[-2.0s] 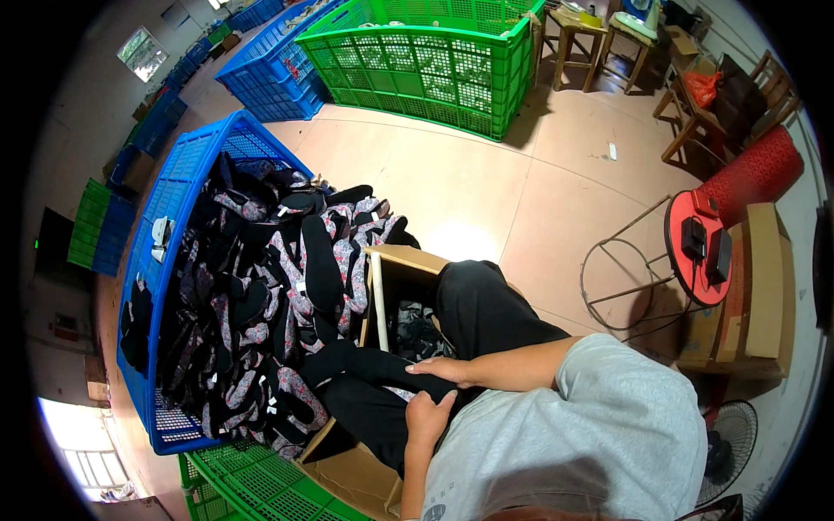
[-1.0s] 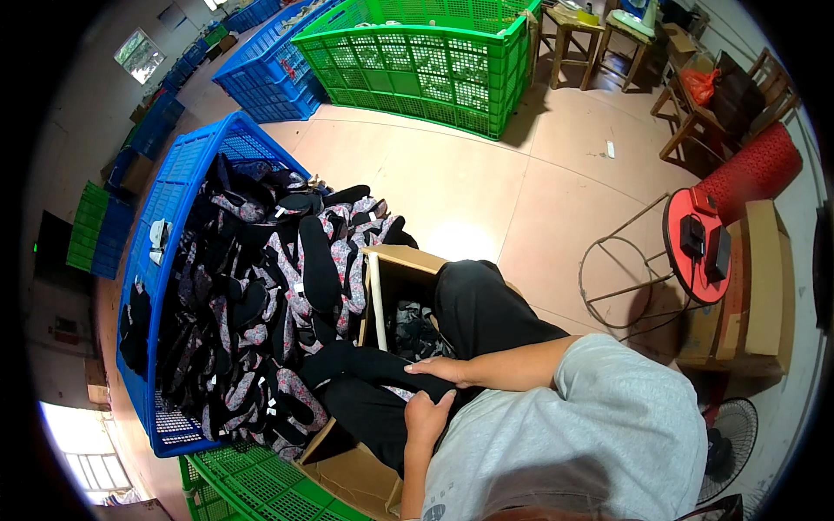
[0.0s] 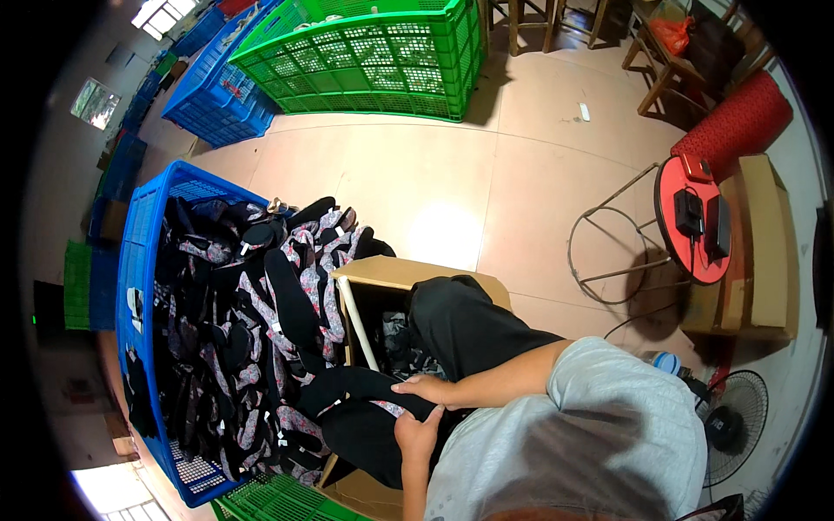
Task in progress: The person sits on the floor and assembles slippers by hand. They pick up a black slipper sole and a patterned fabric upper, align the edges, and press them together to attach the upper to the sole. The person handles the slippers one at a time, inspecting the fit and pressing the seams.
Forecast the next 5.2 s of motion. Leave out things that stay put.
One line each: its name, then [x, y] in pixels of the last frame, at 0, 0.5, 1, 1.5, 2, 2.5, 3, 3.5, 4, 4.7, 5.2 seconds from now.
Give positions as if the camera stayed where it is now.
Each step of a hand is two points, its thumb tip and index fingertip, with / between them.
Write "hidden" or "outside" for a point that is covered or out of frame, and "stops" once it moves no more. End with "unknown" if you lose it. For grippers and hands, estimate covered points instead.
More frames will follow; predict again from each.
left hand: [440, 407]/[430, 403] [437, 409]/[429, 404] [437, 409]/[429, 404] [438, 409]/[429, 403] [439, 408]/[430, 403] [439, 408]/[430, 403] [439, 408]/[430, 403] [439, 408]/[429, 403] [437, 408]/[430, 403] [441, 411]/[431, 407] [431, 410]/[413, 410]

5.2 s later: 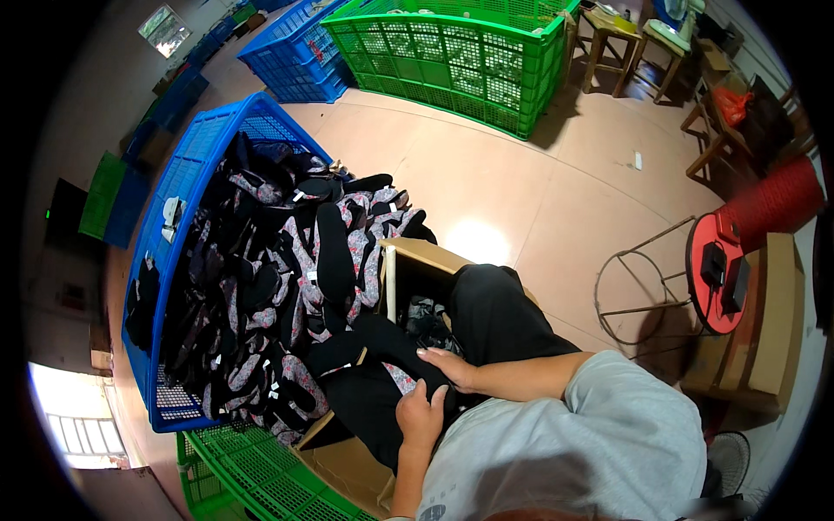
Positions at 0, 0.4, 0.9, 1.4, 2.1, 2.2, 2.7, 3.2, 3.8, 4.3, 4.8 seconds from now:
black slipper with ribbed sole: [403, 356] [401, 363] [405, 374] [378, 397] [387, 398] [388, 395] [390, 382] [392, 339] [394, 337] [403, 340] [396, 405]
small thread snips: hidden hidden hidden [428, 340] [423, 338] [427, 336] [451, 369] hidden hidden hidden hidden
left hand: [447, 390]/[428, 387] [424, 420]/[421, 414] [412, 438]/[412, 437] [415, 382]/[410, 385] [433, 370]/[437, 363] [425, 358]/[430, 354] [412, 348]/[424, 344] [340, 350]/[347, 330] [452, 379]/[435, 379] [401, 372]/[389, 367] [345, 423]/[335, 381]
right hand: [419, 350]/[410, 358] [427, 329]/[421, 337] [415, 329]/[419, 341] [417, 344]/[413, 350] [423, 342]/[412, 355] [426, 334]/[417, 348] [425, 317]/[417, 343] [433, 368]/[413, 363] [426, 343]/[420, 360] [426, 340]/[419, 357] [428, 381]/[428, 403]

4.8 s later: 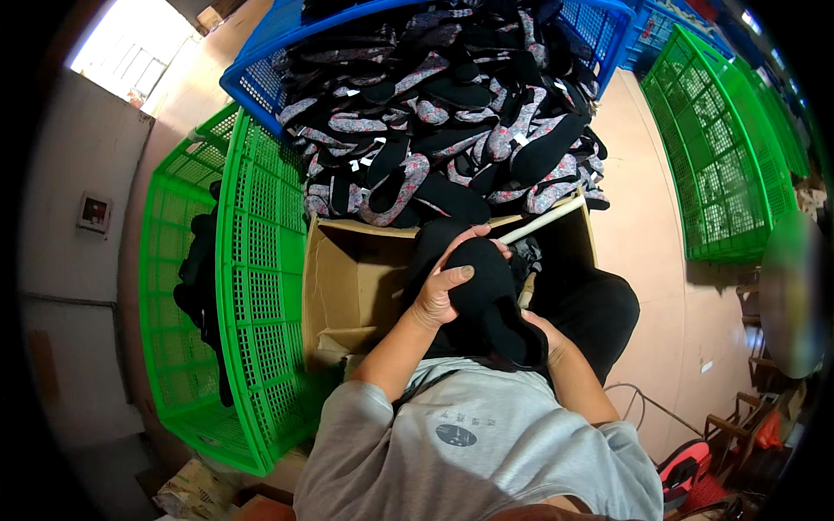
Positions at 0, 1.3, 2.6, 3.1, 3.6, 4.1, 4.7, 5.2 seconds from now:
black slipper with ribbed sole: [493, 300] [536, 335] [504, 327] [483, 324] [481, 322] [482, 322] [483, 323] [476, 315]
small thread snips: hidden hidden [565, 283] [531, 278] [518, 267] [510, 266] [510, 265] [527, 276]
left hand: [469, 270]/[488, 229] [541, 351]/[551, 316] [489, 311]/[495, 292] [490, 255]/[505, 246] [486, 256]/[488, 238] [487, 258]/[484, 240] [489, 259]/[486, 241] [472, 248]/[468, 231]
right hand: [519, 309]/[491, 321] [518, 299]/[513, 299] [538, 278]/[542, 272] [501, 282]/[501, 264] [525, 272]/[521, 260] [507, 276]/[504, 257] [504, 273]/[501, 258] [524, 278]/[521, 262]

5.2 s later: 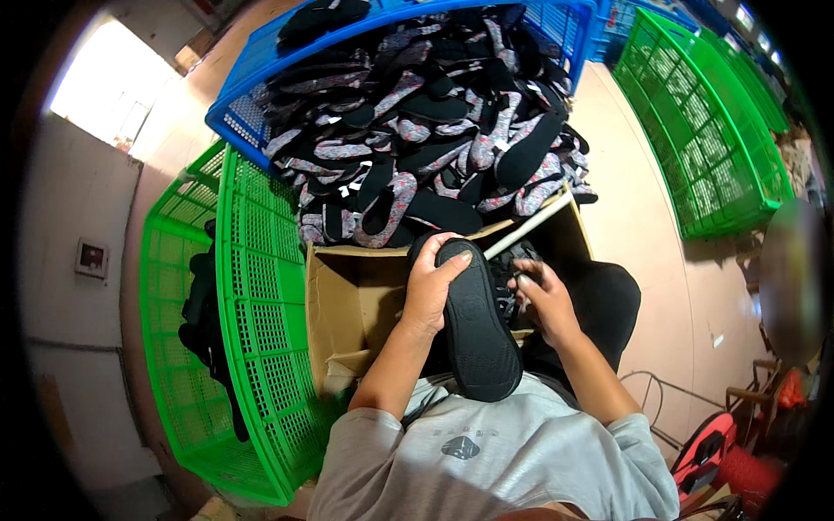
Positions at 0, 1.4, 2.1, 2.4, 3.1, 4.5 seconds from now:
black slipper with ribbed sole: [478, 320] [513, 276] [155, 258] hidden hidden hidden
floral-patterned slipper: [384, 211] [384, 211] [384, 211] [384, 211] [393, 212] [448, 352]
small thread snips: [524, 276] hidden [535, 300] [526, 300] [525, 299] [519, 313]
left hand: [465, 256]/[460, 240] [526, 337]/[515, 318] [190, 258]/[158, 263] [296, 253]/[273, 241] [400, 225]/[392, 221] [487, 309]/[487, 303]
right hand: [521, 278]/[516, 264] [544, 303]/[526, 289] [527, 301]/[522, 299] [516, 312]/[512, 310] [516, 312]/[513, 311] [498, 321]/[499, 298]

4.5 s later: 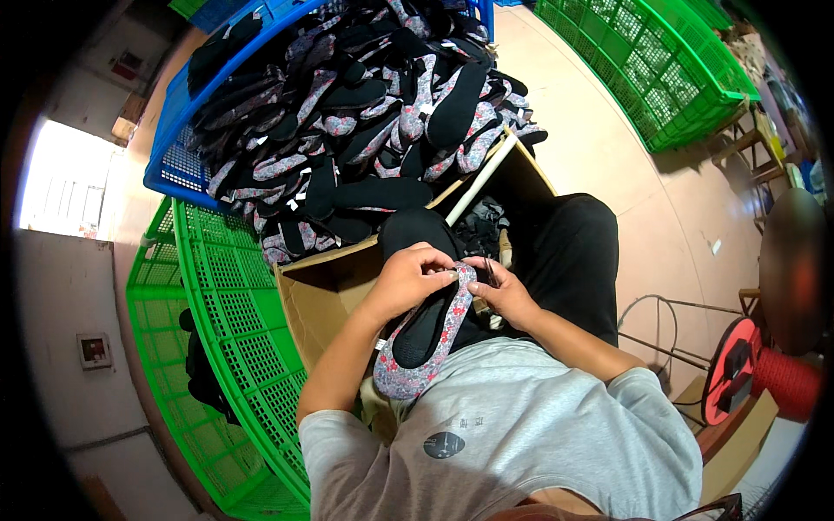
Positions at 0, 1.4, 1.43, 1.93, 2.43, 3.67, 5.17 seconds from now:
small thread snips: [489, 272] [484, 276] [486, 275] [486, 287] [482, 292] [477, 286] [495, 274]
left hand: [450, 277]/[450, 270] [458, 282]/[456, 287] [458, 282]/[456, 287] [461, 286]/[460, 287] [460, 282]/[462, 282] unknown
right hand: [469, 286]/[464, 262] [469, 286]/[459, 270] [472, 283]/[462, 270] [495, 282]/[485, 283] [485, 296]/[482, 294] [476, 294]/[474, 290] [491, 277]/[488, 276]

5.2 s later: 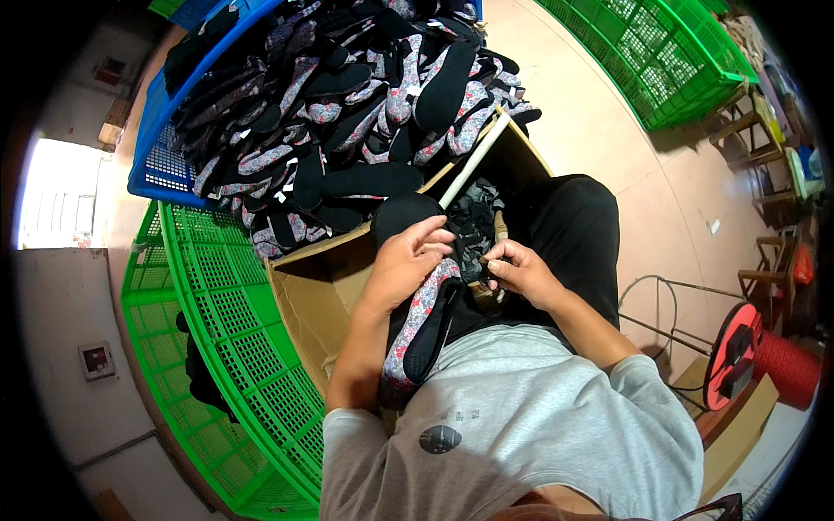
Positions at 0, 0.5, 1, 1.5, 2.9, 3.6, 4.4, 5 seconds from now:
floral-patterned slipper: [422, 330] [425, 327] [430, 314] [430, 312] [431, 311] [421, 323] [428, 321] [430, 321]
small thread snips: [491, 262] [467, 289] [449, 282] [441, 278] [476, 240] [463, 253] [462, 254] [465, 237]
left hand: [443, 255]/[450, 235] [437, 288]/[449, 269] [419, 273]/[426, 252] [421, 274]/[425, 252] [423, 272]/[404, 228] [389, 275]/[386, 269] [424, 274]/[421, 259] [429, 275]/[426, 264]
right hand: [487, 265]/[485, 264] [470, 293]/[464, 281] [447, 295]/[448, 275] [444, 294]/[445, 276] [466, 248]/[470, 232] [455, 260]/[451, 243] [447, 260]/[442, 253] [446, 253]/[452, 257]

